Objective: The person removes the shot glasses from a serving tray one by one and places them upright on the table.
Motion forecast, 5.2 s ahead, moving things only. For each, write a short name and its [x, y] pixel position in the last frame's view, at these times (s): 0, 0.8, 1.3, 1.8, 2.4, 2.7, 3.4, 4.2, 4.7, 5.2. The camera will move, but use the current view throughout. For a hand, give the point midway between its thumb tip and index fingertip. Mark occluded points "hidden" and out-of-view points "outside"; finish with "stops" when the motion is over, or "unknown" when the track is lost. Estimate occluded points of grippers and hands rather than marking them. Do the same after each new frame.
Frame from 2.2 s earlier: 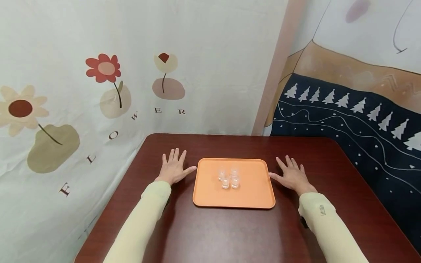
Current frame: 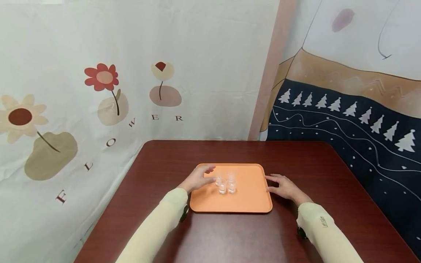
clear shot glass: [219, 180] [219, 179] [217, 177] [196, 161] [179, 163] stops
left hand: [210, 173] [213, 176] [212, 174] [191, 161] [173, 162] [175, 164] [175, 155] [203, 169] [215, 184] [217, 187]

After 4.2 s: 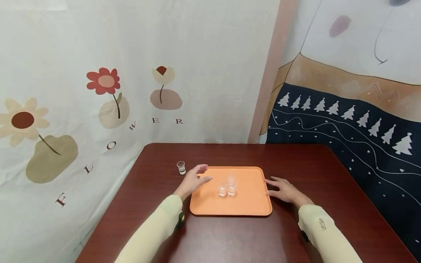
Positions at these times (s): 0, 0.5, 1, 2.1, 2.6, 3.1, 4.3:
clear shot glass: [222, 190] [222, 190] [222, 190] [182, 174] [178, 175] stops
left hand: [204, 171] [215, 186] [217, 190] [177, 173] [172, 173] [173, 171] [197, 160]

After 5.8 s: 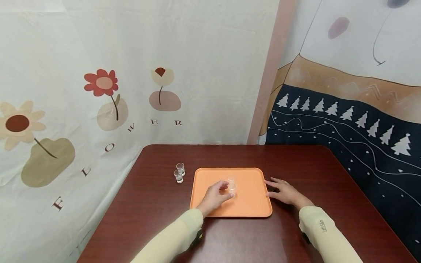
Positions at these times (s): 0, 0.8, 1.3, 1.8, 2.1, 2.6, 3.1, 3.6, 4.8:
clear shot glass: [232, 191] [230, 191] [220, 187] [199, 183] [186, 181] [177, 183] stops
left hand: [226, 190] [225, 191] [215, 185] [194, 183] [181, 182] [170, 183] [169, 183] [169, 171] [221, 174]

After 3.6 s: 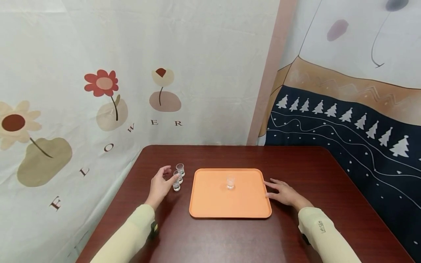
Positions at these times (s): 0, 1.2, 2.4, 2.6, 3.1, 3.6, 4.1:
clear shot glass: [230, 184] [230, 184] [230, 183] [228, 182] [215, 179] [195, 184] [176, 192]
left hand: [169, 171] [220, 175] [225, 181] [223, 180] [210, 178] [190, 183] [171, 191]

